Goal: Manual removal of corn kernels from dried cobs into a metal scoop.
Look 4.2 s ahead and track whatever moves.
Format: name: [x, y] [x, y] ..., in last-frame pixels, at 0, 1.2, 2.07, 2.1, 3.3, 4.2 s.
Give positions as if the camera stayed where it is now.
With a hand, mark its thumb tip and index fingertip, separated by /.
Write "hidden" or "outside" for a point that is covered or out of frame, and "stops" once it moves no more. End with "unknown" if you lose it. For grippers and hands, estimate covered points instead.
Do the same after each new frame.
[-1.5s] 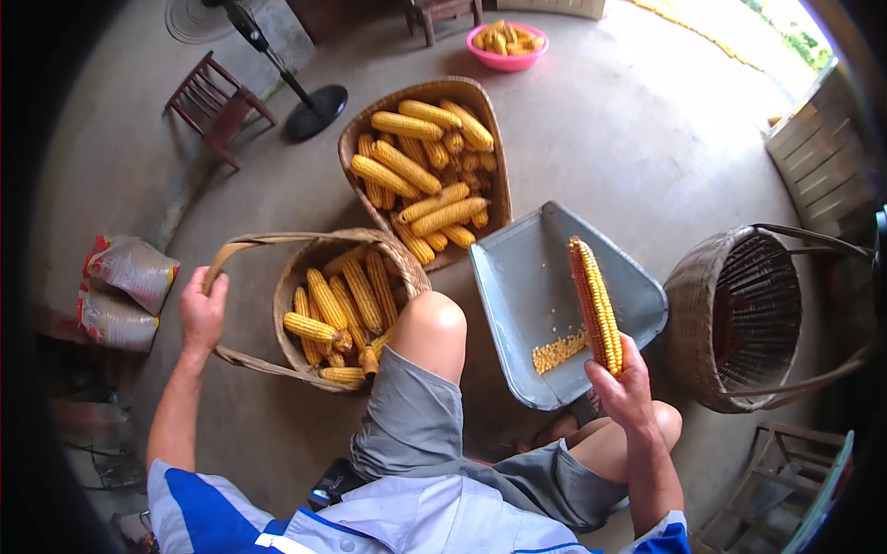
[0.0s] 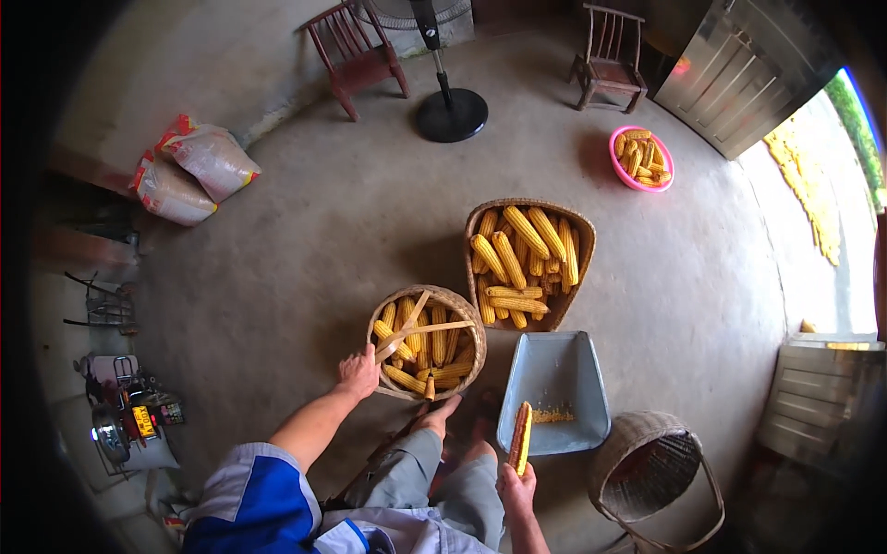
partly shelled corn cob: [521, 439] [424, 400] [318, 274] [321, 274] [372, 195] [373, 198]
left hand: [378, 367]/[369, 351] [404, 395]/[409, 392] [315, 237]/[315, 236] [317, 227]/[317, 225] [435, 50]/[429, 47] [431, 92]/[423, 86]
right hand: [506, 465]/[511, 468] [396, 433]/[418, 423] [290, 299]/[300, 300] [292, 298]/[304, 299] [347, 195]/[350, 200] [353, 198]/[353, 204]

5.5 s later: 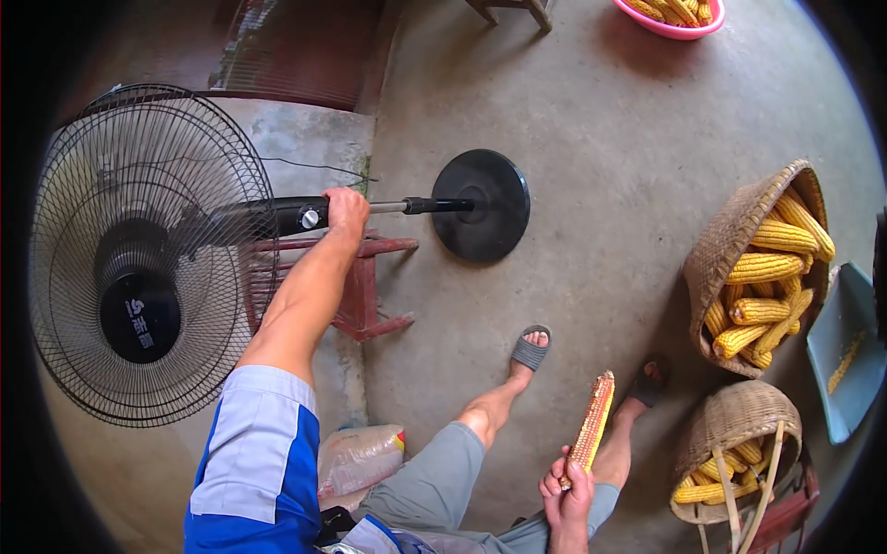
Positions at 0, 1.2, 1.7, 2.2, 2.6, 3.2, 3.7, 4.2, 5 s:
partly shelled corn cob: [589, 429] [646, 533] outside outside hidden hidden hidden hidden hidden
left hand: [353, 206]/[348, 201] [591, 542]/[590, 526] outside outside unknown
right hand: [576, 463]/[567, 450] outside outside outside unknown

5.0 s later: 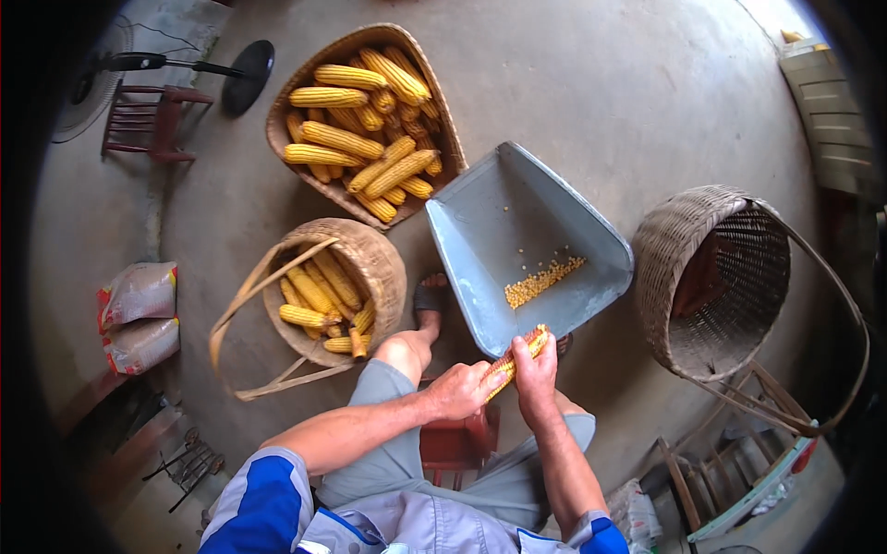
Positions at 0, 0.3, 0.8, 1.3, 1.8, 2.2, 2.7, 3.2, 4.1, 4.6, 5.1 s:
partly shelled corn cob: [510, 364] [544, 315] [527, 324] [516, 352] [524, 333] [520, 332] [525, 332] [502, 309] [525, 327] [527, 333] [537, 331]
blue-grey metal scoop: [527, 249] [527, 249] [527, 249] [527, 249] [527, 249] [527, 249] [527, 249] [527, 249] [507, 243] [535, 245] [531, 246]
left hand: [503, 376]/[491, 385] [538, 319]/[531, 336] [516, 319]/[524, 334] [505, 360]/[508, 365] [509, 346]/[512, 347] [503, 339]/[508, 348] [503, 345]/[508, 352] [501, 329]/[496, 332] [520, 353]/[510, 342] [522, 362]/[513, 346] [528, 359]/[522, 341]
right hand: [517, 340]/[527, 340] [554, 285]/[565, 285] [546, 289]/[562, 285] [538, 316]/[548, 312] [545, 294]/[557, 291] [539, 291]/[551, 286] [548, 293]/[557, 288] [561, 295]/[585, 290] [545, 315]/[551, 301] [565, 323]/[574, 310] [566, 319]/[574, 308]

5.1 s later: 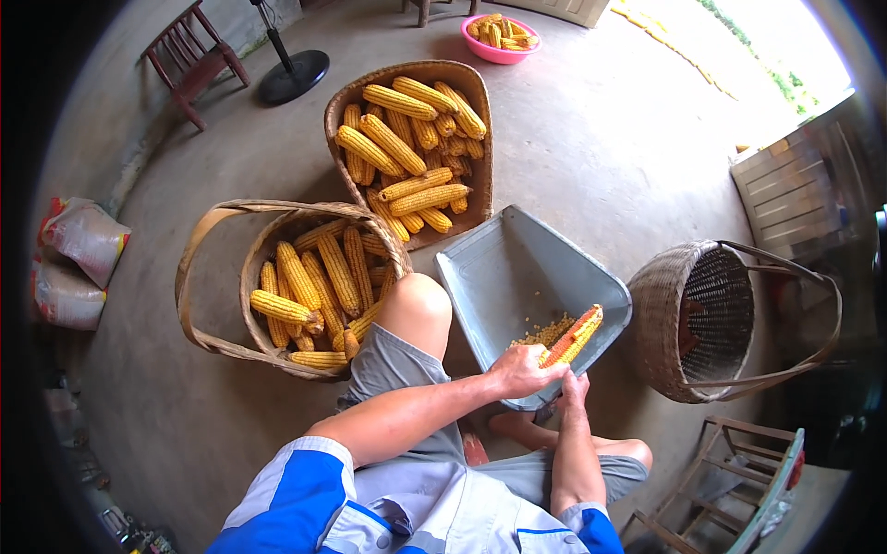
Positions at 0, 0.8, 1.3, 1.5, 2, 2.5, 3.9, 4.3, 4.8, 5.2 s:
partly shelled corn cob: [570, 342] [555, 335] [563, 331] [557, 314] [558, 285] [566, 228] [557, 333] [544, 316] [548, 341] [539, 343]
left hand: [564, 369]/[548, 361] [554, 364]/[535, 356] [558, 357]/[538, 352] [555, 341]/[534, 342] [552, 300]/[541, 314] [568, 249]/[554, 265] [559, 328]/[551, 342] [556, 311]/[545, 321] [550, 323]/[541, 335] [548, 320]/[531, 327]
right hand: [563, 369]/[569, 360] [562, 354]/[570, 354] [590, 347]/[609, 338] [661, 401]/[676, 387] [529, 436]/[522, 430] [555, 417]/[548, 414] [578, 296]/[565, 303] [548, 333]/[539, 325] [532, 369]/[537, 367] [523, 375]/[532, 373]

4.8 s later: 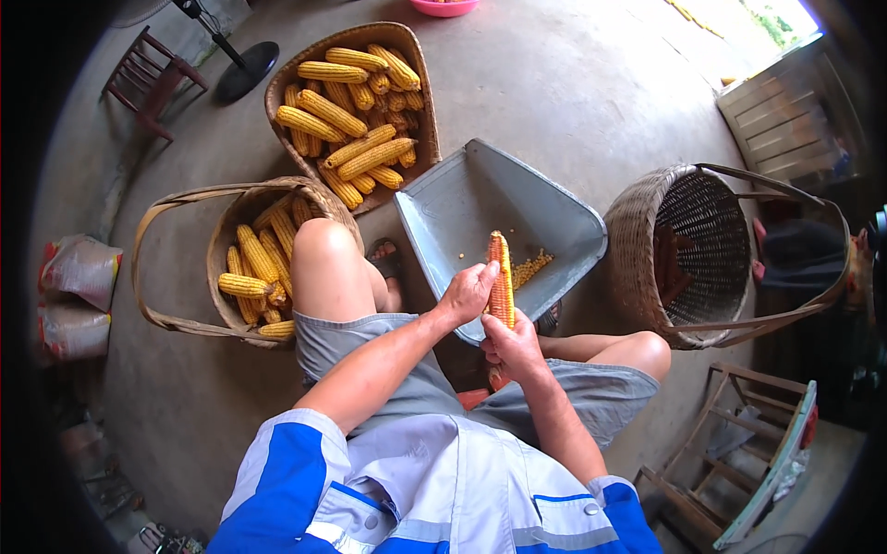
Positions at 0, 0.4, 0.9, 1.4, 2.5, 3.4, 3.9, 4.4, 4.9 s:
left hand: [498, 264]/[495, 279] [498, 262]/[486, 272] [488, 254]/[485, 263] [483, 247]/[484, 259] [485, 247]/[485, 263] [495, 266]/[484, 278] [498, 266]/[486, 279] [486, 258]/[486, 266] [489, 252]/[483, 268]
right hand: [483, 317]/[490, 314] [475, 324]/[488, 321] [476, 321]/[489, 318] [473, 327]/[489, 323] [473, 334]/[493, 328] [472, 323]/[494, 318] stops

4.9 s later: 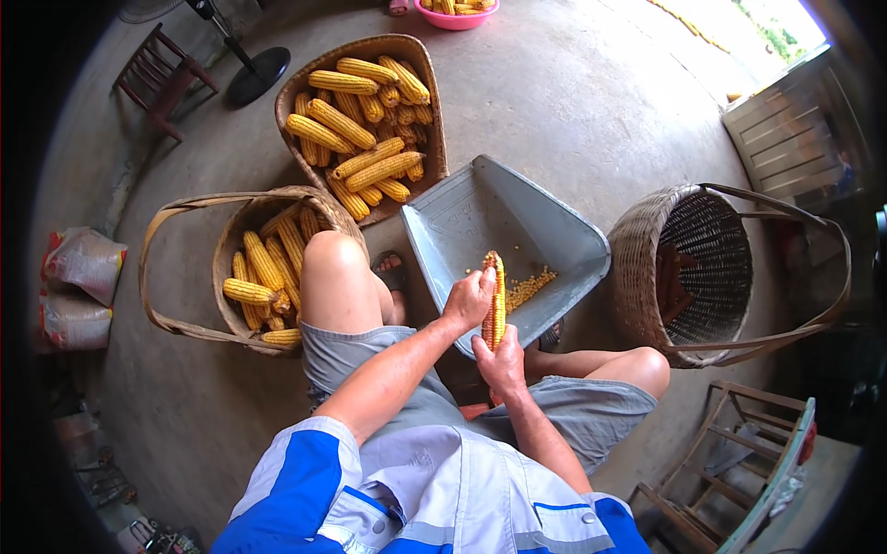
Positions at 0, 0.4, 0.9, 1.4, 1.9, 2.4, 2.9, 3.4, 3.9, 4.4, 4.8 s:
partly shelled corn cob: [493, 303] [488, 305] [488, 306] [490, 304] [496, 301] [490, 298] [497, 293] [499, 289] [502, 286] [496, 277] [521, 295]
left hand: [493, 268]/[486, 284] [491, 264]/[483, 278] [494, 263]/[484, 278] [490, 257]/[487, 274] [498, 277]/[492, 290] [486, 281]/[482, 294] [501, 294]/[492, 300] [510, 304]/[501, 306] [494, 295]/[493, 301] [498, 279]/[499, 285] [518, 314]/[505, 315]
right hand: [477, 337]/[498, 333] [474, 342]/[496, 335] [474, 341]/[497, 336] [475, 341]/[496, 335] [479, 335]/[501, 332] [471, 329]/[489, 331] [478, 325]/[496, 323] [483, 321]/[503, 311] [481, 321]/[494, 315] [501, 291]/[505, 281] [539, 264]/[530, 269]

